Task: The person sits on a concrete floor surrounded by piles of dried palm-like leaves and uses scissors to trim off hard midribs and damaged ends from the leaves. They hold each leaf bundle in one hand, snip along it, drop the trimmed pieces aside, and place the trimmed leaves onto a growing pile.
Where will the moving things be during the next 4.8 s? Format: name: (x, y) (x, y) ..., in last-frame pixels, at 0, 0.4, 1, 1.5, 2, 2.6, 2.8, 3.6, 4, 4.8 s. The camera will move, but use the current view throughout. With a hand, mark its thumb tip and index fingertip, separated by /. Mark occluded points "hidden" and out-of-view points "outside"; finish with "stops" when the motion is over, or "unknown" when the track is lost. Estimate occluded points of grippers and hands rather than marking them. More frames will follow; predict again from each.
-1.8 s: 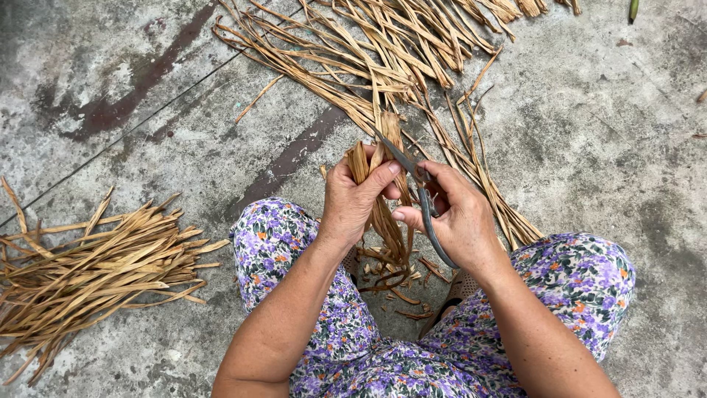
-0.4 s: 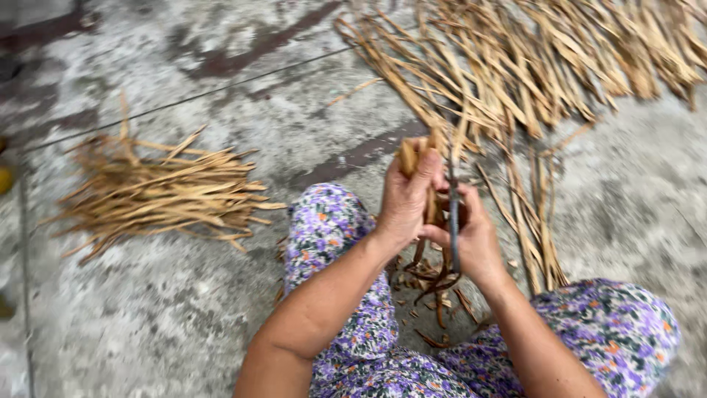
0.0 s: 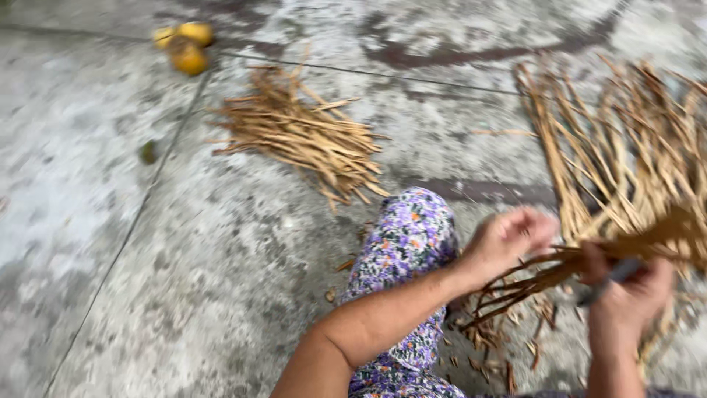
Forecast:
large metal scissors: (613, 279) (571, 315) (519, 360) outside outside outside (704, 349) outside outside (696, 318)
small bundle of dried leaves: (602, 254) (503, 270) (492, 230) (536, 203) (622, 232) (628, 288) (624, 285) (603, 255) (586, 247) (595, 225)
left hand: (551, 223)/(558, 228) (501, 223)/(516, 242) (501, 153)/(521, 147) (576, 170)/(596, 174) (662, 241)/(659, 260) (640, 300)/(588, 298) (639, 297)/(595, 299) (616, 268)/(602, 278) (604, 257)/(572, 269) (606, 220)/(603, 250)
right hand: (589, 251)/(614, 256) (506, 268)/(520, 253) (487, 364)/(490, 338) (627, 396)/(668, 353) (692, 350)/outside (675, 362)/outside (666, 363)/(700, 350) (700, 361)/(701, 344) outside outside/(655, 303)

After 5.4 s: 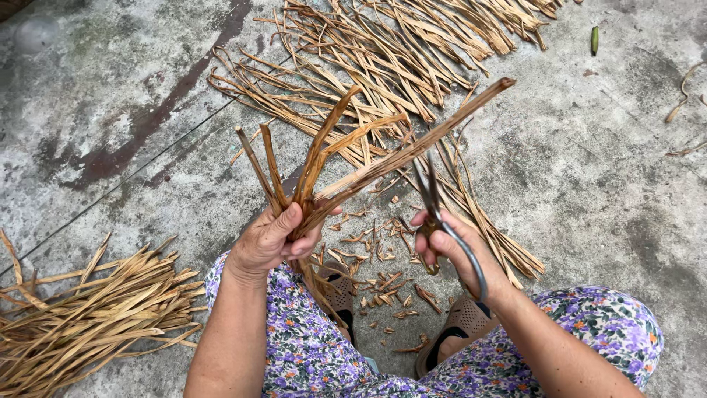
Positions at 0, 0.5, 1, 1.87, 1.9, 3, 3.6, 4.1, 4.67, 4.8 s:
large metal scissors: (434, 218) (429, 222) (474, 196) (426, 210) (414, 216) (482, 187) (458, 212) (472, 159) (491, 215) (487, 209)
small bundle of dried leaves: (298, 219) (307, 220) (311, 207) (331, 196) (333, 193) (324, 193) (0, 329) hidden hidden hidden
bundle of long dried leaves: (475, 216) (475, 216) (475, 216) (475, 216) (475, 216) (475, 216) (475, 216) (475, 216) (461, 196) (461, 190)
left hand: (295, 205)/(339, 211) (309, 209)/(342, 215) (322, 197)/(351, 200) (341, 186)/(356, 198) (344, 185)/(359, 198) (341, 206)/(360, 194) (6, 305)/(4, 344) (147, 190)/(148, 173) (384, 172)/(387, 161) (396, 166)/(399, 158)
right hand: (433, 233)/(414, 225) (424, 244)/(415, 235) (458, 218)/(446, 191) (392, 250)/(405, 213) (381, 256)/(394, 217) (482, 153)/(471, 149) (448, 175)/(444, 176) (456, 152)/(459, 150) (475, 211)/(497, 207) (468, 208)/(494, 204)

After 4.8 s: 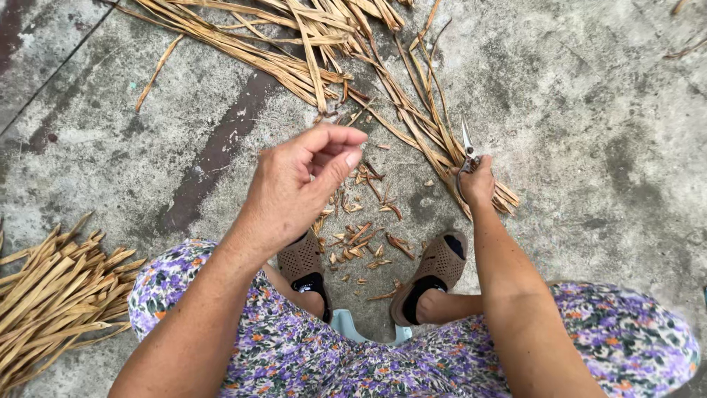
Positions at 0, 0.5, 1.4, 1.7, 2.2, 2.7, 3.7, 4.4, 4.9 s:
large metal scissors: (470, 159) (438, 159) (443, 158) (402, 219) (421, 215) (514, 207) (463, 210) (512, 217) (467, 249)
bundle of long dried leaves: (440, 142) (424, 153) (416, 187) (403, 251) (319, 186) (343, 203) (333, 201) (323, 197) (319, 205)
left hand: (357, 159)/(361, 141) (377, 143)/(380, 126) (398, 242)/(478, 263) (464, 356)/(478, 350) (363, 234)/(357, 199) (370, 229)/(374, 222) (378, 232)/(383, 218) (353, 244)/(359, 241) (355, 250)/(357, 238)
right hand: (447, 160)/(478, 152) (430, 166)/(450, 142) (428, 153)/(419, 149) (412, 235)/(400, 242) (397, 227)/(401, 217) (473, 210)/(474, 193) (431, 226)/(448, 185) (469, 238)/(502, 181) (441, 293)/(444, 233)

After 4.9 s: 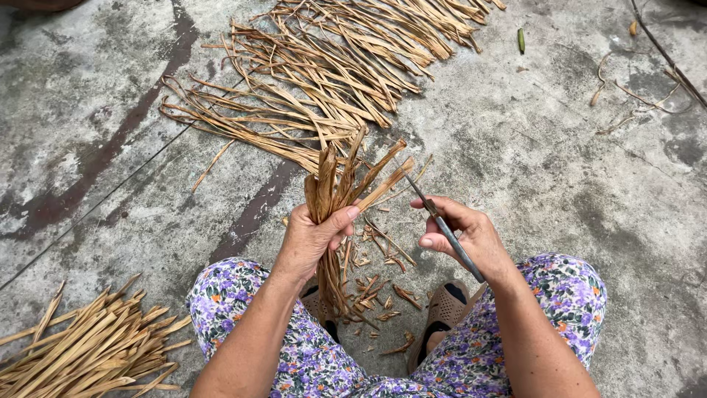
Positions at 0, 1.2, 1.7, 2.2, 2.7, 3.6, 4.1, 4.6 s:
large metal scissors: (432, 211) (422, 221) (439, 208) (443, 203) (465, 184) (441, 189) (450, 185) (479, 190)
bundle of long dried leaves: (331, 227) (317, 224) (333, 236) (331, 241) (364, 254) (378, 253) stops
left hand: (354, 212)/(356, 210) (338, 212)/(338, 209) (360, 225)/(363, 221) (359, 230)/(361, 226) (383, 246)/(387, 246) (397, 241)/(406, 230) (391, 238)/(401, 238) (402, 237)/(414, 231)
right hand: (418, 243)/(416, 206) (405, 248)/(404, 219) (427, 239)/(423, 204) (426, 228)/(426, 206) (431, 204)/(442, 176) (411, 213)/(420, 181) (419, 206)/(430, 176) (436, 211)/(459, 175)

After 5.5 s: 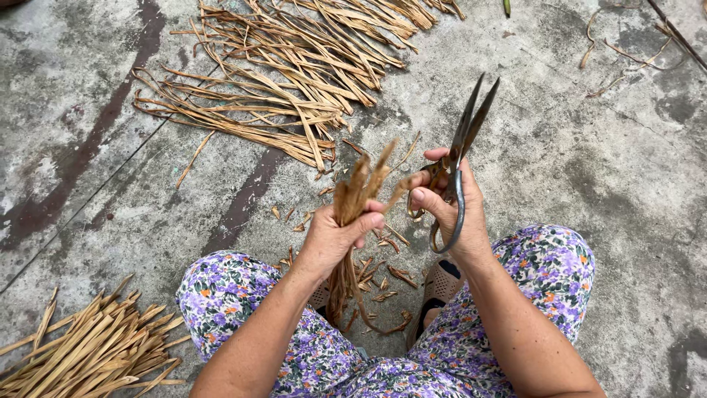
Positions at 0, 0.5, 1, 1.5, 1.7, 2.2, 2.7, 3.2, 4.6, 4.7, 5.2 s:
large metal scissors: (451, 168) (409, 203) (409, 180) (422, 168) (467, 161) (448, 161) (454, 157) (422, 166) (381, 198) (380, 197) (396, 190)
bundle of long dried leaves: (346, 234) (326, 213) (316, 213) (356, 233) (358, 234) (376, 237) (366, 235) (364, 231) (342, 221) (341, 221) (349, 226)
left hand: (379, 219)/(382, 210) (348, 199)/(344, 186) (341, 201)/(342, 192) (379, 222)/(378, 198) (380, 227)/(382, 196) (398, 232)/(403, 223) (378, 210)/(388, 206) (387, 218)/(385, 210) (356, 190)/(357, 182) (356, 190)/(357, 183) (360, 193)/(362, 187)
right hand: (413, 192)/(428, 157) (392, 232)/(391, 202) (384, 208)/(391, 182) (389, 192)/(402, 162) (421, 176)/(442, 147) (409, 183)/(428, 151) (420, 191)/(429, 151) (389, 195)/(399, 161) (363, 230)/(372, 188) (363, 231)/(373, 186) (374, 215)/(381, 189)

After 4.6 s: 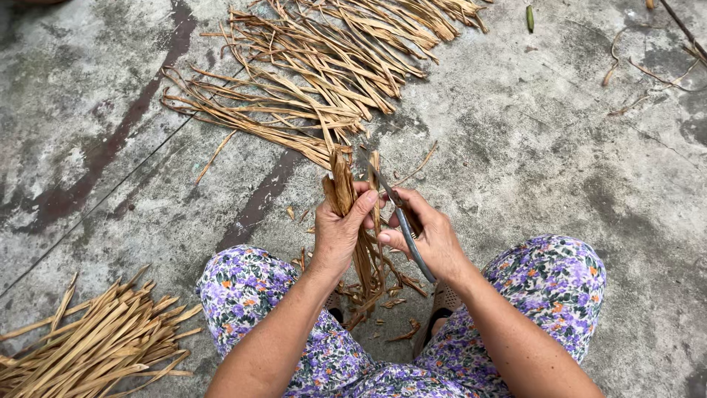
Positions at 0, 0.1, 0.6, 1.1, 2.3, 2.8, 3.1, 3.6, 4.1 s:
large metal scissors: (397, 206) (396, 205) (412, 199) (439, 183) (446, 177) (457, 179) (446, 183) (431, 194) (430, 195)
bundle of long dried leaves: (356, 227) (355, 227) (362, 232) (385, 237) (378, 240) (382, 243) (381, 239) (372, 233) (373, 237)
left hand: (372, 197)/(373, 188) (372, 196)/(373, 189) (376, 200)/(378, 194) (409, 223)/(396, 199) (389, 215)/(390, 211) (394, 217)/(396, 213) (399, 217)/(399, 209) (387, 208)/(389, 202) (387, 214)/(387, 211)
right hand: (378, 237)/(388, 195) (377, 239)/(389, 194) (388, 222)/(396, 197) (402, 203)/(421, 172) (411, 201)/(420, 168) (416, 202)/(432, 168) (408, 205)/(422, 171) (400, 209)/(415, 175) (401, 212)/(418, 174)

